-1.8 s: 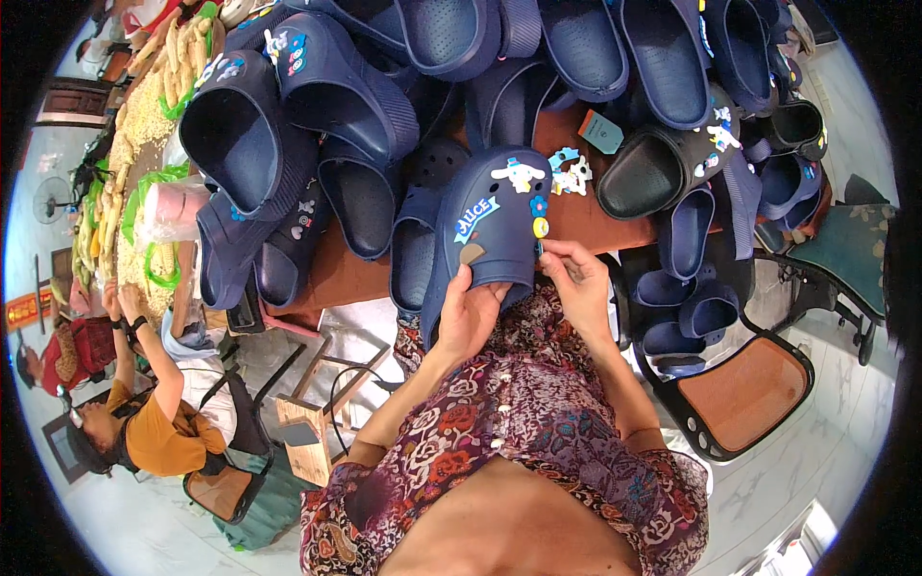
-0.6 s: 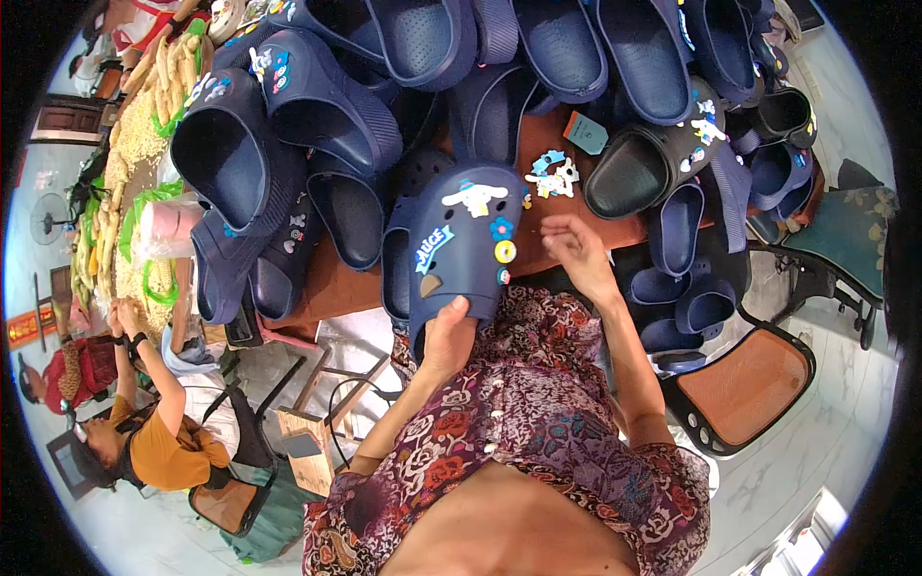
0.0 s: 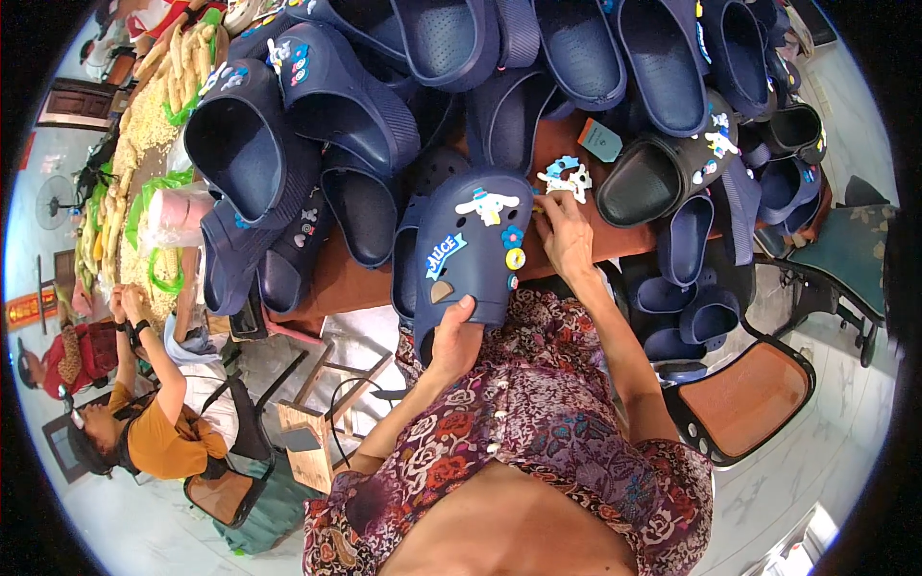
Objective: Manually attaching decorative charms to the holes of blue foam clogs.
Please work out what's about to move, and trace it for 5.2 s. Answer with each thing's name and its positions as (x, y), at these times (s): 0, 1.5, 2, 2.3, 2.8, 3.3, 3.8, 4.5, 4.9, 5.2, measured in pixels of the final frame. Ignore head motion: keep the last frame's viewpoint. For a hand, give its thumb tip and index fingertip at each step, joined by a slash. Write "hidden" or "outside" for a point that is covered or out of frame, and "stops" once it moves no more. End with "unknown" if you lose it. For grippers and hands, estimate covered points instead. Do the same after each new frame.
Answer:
navy foam clog with Alice charm: (470, 252) (469, 267) (469, 267) (466, 267) (467, 272) (468, 276) stops
small yellow and red charm: (537, 210) (535, 223) (543, 230) (541, 230) (542, 239) (532, 233) (522, 245) (531, 256) (526, 257) (522, 256)
left hand: (465, 296)/(475, 262) (496, 295)/(497, 276) (504, 307)/(496, 281) (497, 305)/(492, 283) (508, 309)/(504, 287) (518, 318)/(515, 297) (515, 318)/(512, 300) (511, 325)/(509, 311) (513, 330)/(510, 310) (505, 336)/(505, 322)
right hand: (543, 219)/(538, 199) (542, 235)/(542, 215) (546, 235)/(550, 212) (540, 235)/(548, 196) (546, 244)/(553, 230) (539, 235)/(547, 225) (532, 246)/(535, 236) (532, 255)/(545, 192) stops

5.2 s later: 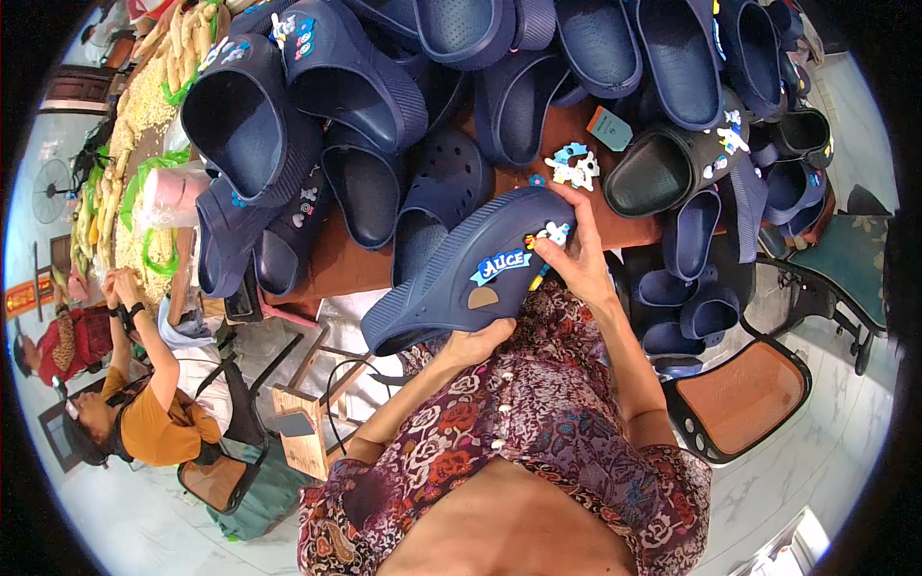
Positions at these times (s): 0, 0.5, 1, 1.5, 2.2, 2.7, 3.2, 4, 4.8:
navy foam clog with Alice charm: (470, 268) (471, 268) (478, 266) (479, 265) (473, 273) (468, 275) (459, 278) (498, 185) (397, 53)
small yellow and red charm: (530, 242) (520, 234) (514, 225) (518, 222) hidden hidden hidden (517, 134) (355, 18)
left hand: (508, 323)/(509, 309) (500, 314)/(499, 279) (492, 301)/(503, 257) (493, 285)/(498, 255) (465, 266)/(497, 256) (474, 269)/(499, 260) (484, 272)/(498, 261) (461, 218)/(495, 183) (462, 270)/(446, 188)
right hand: (533, 242)/(552, 185) (543, 231)/(549, 190) (555, 225)/(551, 195) (558, 224)/(553, 193) (521, 260)/(525, 237) (509, 258)/(519, 243) (520, 253)/(526, 231) (480, 304)/(488, 245) (470, 190)/(470, 150)

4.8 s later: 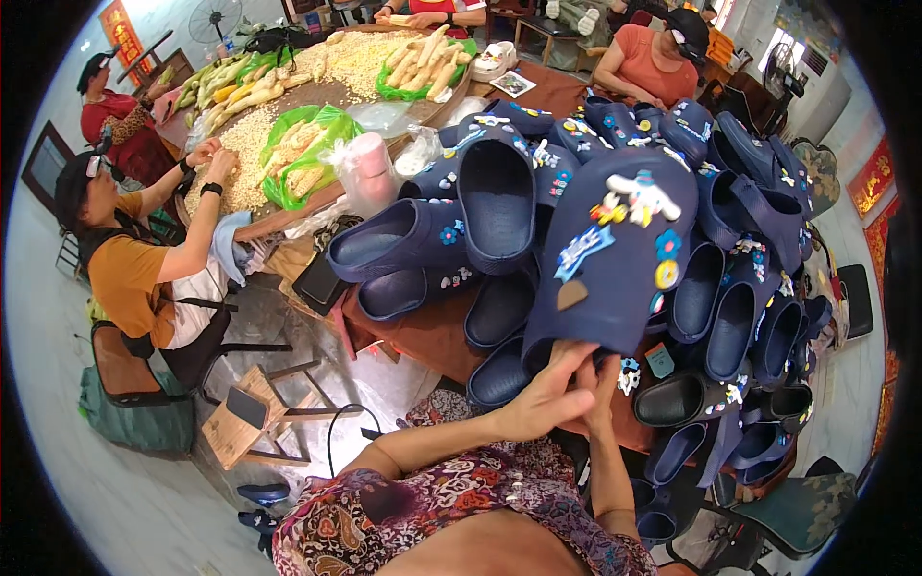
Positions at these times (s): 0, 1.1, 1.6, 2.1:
navy foam clog with Alice charm: (612, 252) (568, 171) stops
left hand: (586, 388)/(601, 343) (541, 393)/(554, 383) (534, 375)/(532, 360) (532, 350)/(529, 344)
right hand: (576, 351)/(590, 327) (588, 233)/(602, 208) (593, 388)/(594, 379) (599, 392)/(615, 376)

